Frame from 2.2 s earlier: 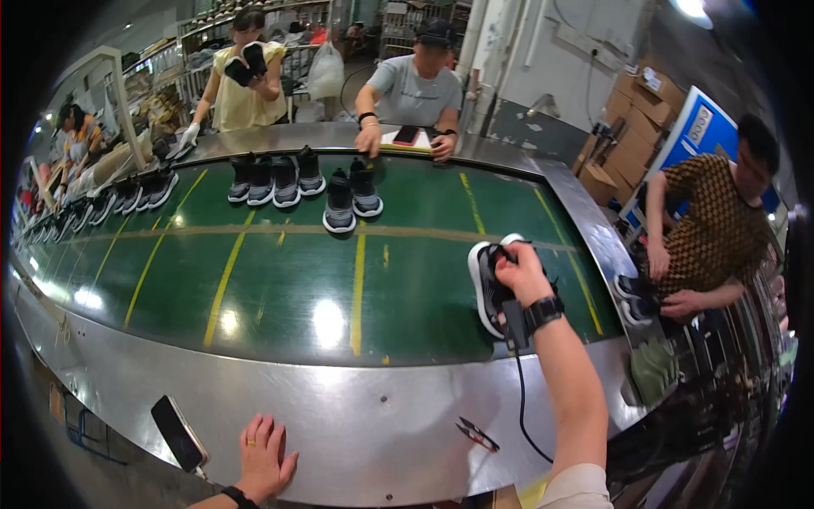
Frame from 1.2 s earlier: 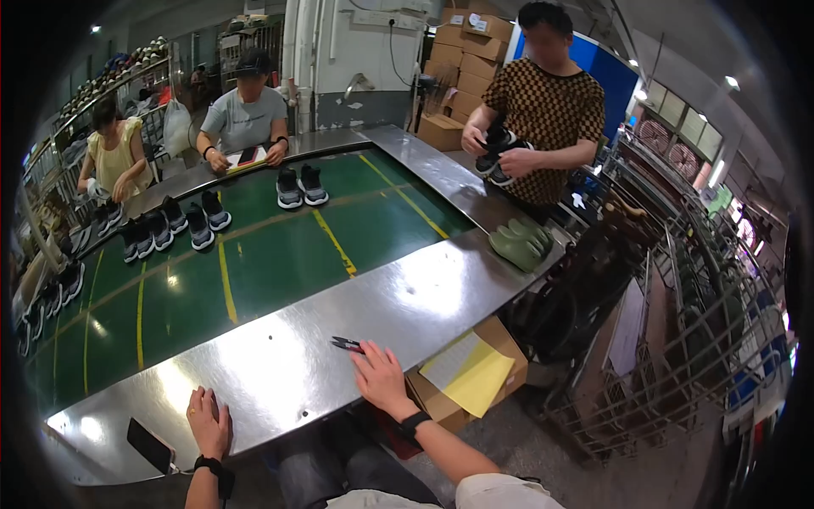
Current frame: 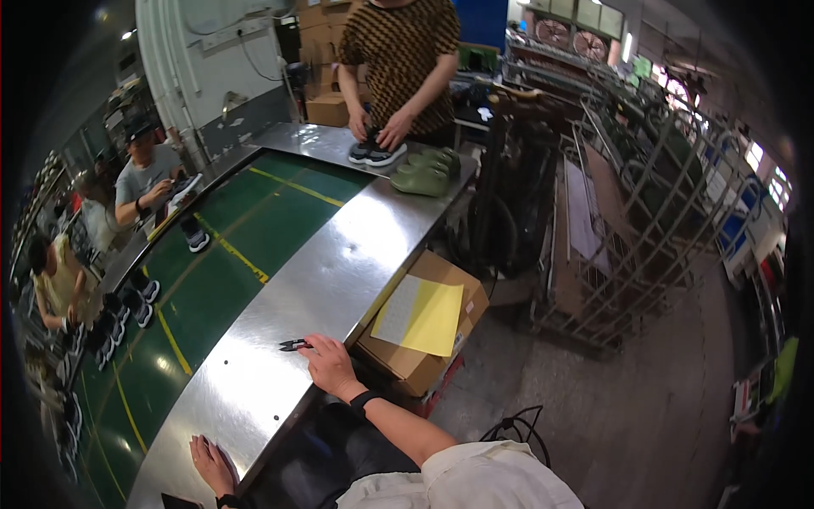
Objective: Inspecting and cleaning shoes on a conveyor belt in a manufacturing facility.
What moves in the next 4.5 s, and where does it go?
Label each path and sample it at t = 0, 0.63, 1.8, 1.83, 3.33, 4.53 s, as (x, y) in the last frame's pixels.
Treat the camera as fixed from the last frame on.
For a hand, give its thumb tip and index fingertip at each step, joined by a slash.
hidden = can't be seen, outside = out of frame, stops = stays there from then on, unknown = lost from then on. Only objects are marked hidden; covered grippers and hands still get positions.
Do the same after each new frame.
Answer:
pair of black sneakers with white soles: (376, 150) (376, 150) (277, 235) (273, 237) (246, 377) (251, 380)
black and red thread snips: (298, 345) (295, 349) (322, 331) stops
left hand: (211, 447)/(201, 438) (207, 448)/(198, 441) (235, 447)/(216, 438) (236, 447)/(217, 438) (238, 382)/(210, 370) (233, 379)/(225, 373)
right hand: (314, 360)/(303, 348) (310, 365)/(300, 355) (286, 257)/(282, 230) (282, 255)/(278, 228) (288, 413)/(279, 389) (294, 415)/(282, 391)

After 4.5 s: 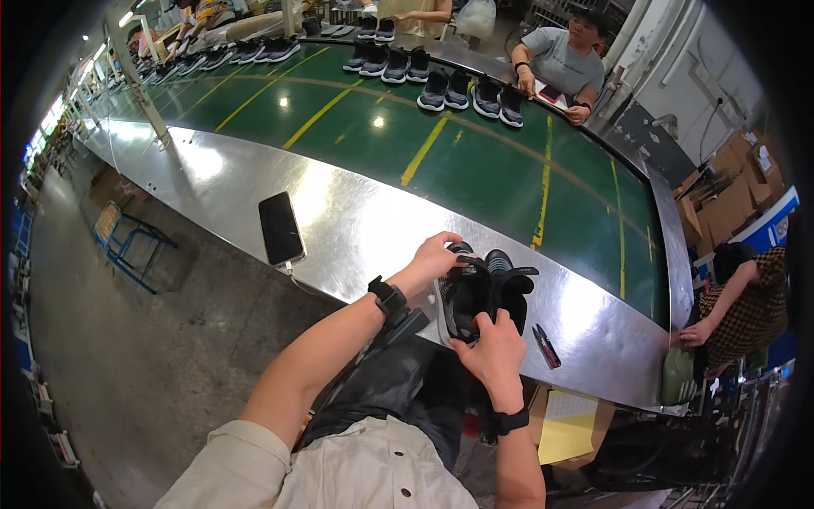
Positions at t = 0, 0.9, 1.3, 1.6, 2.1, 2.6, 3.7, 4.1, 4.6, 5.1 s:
pair of black sneakers with white soles: (483, 293) (483, 293) (505, 287) (533, 309) (522, 312) (532, 305) (541, 276) (488, 288) (529, 269) (583, 168)
left hand: (464, 258)/(461, 242) (470, 264)/(466, 248) (429, 258)/(429, 248) (414, 286)/(415, 273) (413, 291)/(415, 284) (418, 292)/(420, 284) (417, 295)/(419, 289) (419, 291)/(422, 281) (412, 271)/(417, 265) (406, 292)/(419, 275)
right hand: (458, 344)/(481, 326) (458, 338)/(480, 324) (491, 334)/(509, 322) (583, 370)/(561, 336) (558, 374)/(532, 336) (552, 365)/(531, 334) (576, 338)/(555, 326) (483, 335)/(500, 317) (529, 286)/(538, 286) (608, 143)/(602, 142)

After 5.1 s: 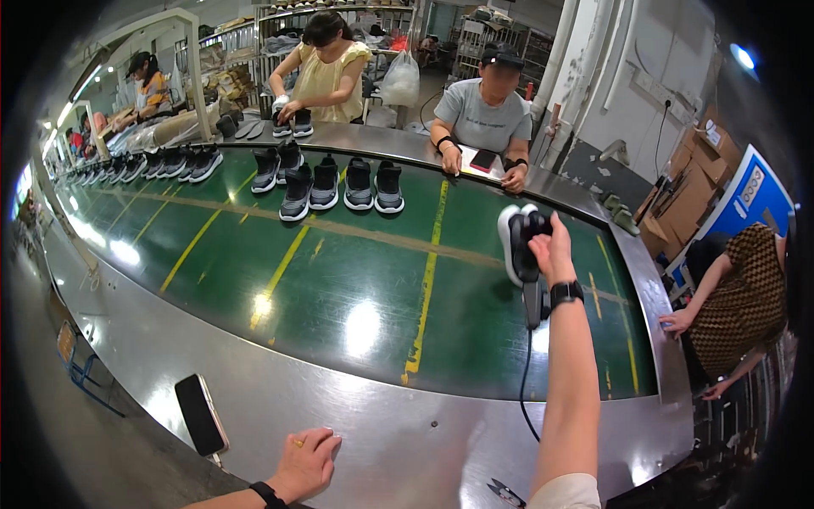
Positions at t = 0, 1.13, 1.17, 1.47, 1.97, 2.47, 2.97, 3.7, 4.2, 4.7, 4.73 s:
pair of black sneakers with white soles: (524, 242) (427, 254) stops
black and red thread snips: (506, 494) (507, 485) (510, 486) (512, 483) (517, 482) (510, 477) (509, 467) hidden hidden hidden hidden
left hand: (328, 459)/(338, 442) (389, 471)/(408, 480) (411, 492)/(432, 503) unknown
right hand: (546, 215)/(538, 215) (495, 472)/(501, 458) (497, 473)/(502, 459) (496, 470)/(502, 456) (498, 471)/(504, 456) (507, 468)/(513, 454) (516, 459)/(523, 443) (523, 461)/(526, 453) (533, 464)/(530, 449) (535, 459)/(539, 446) (535, 458)/(539, 446)

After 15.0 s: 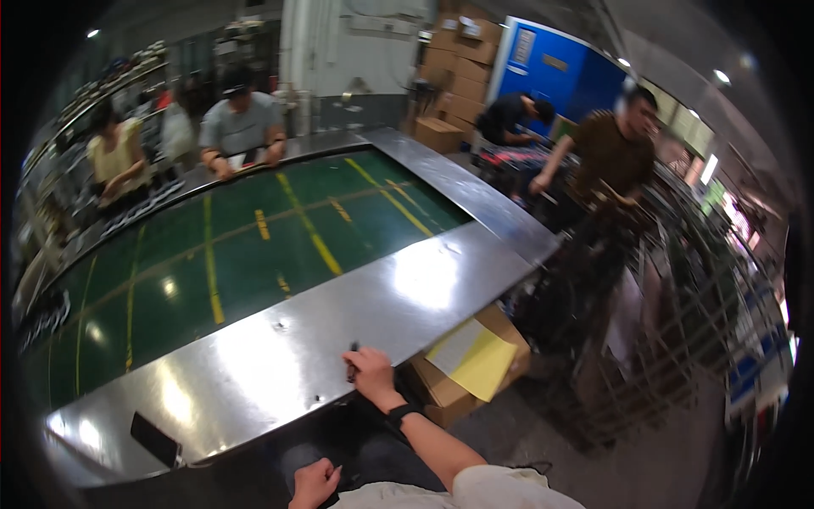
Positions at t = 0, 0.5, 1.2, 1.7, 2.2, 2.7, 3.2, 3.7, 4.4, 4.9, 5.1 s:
black and red thread snips: (352, 361) (358, 359) (372, 354) (355, 317) (321, 339) (320, 339) (322, 339) (333, 327) (331, 324) (335, 332) (340, 317)
left hand: (339, 469)/(327, 475) (344, 465)/(333, 471) (350, 458)/(342, 460) (355, 456)/(349, 455) (352, 453)/(347, 453) (358, 451)/(349, 453) (356, 452)/(347, 457) (358, 447)/(349, 453) (362, 441)/(352, 445) (366, 439)/(357, 444) (365, 434)/(356, 439)
right hand: (352, 363)/(347, 359) (356, 364)/(351, 357) (360, 358)/(363, 346) (339, 325)/(341, 311) (312, 362)/(311, 340) (308, 361)/(309, 340) (315, 365)/(313, 333) (321, 349)/(320, 320) (327, 342)/(323, 312) (332, 336)/(322, 317) (335, 330)/(325, 314)

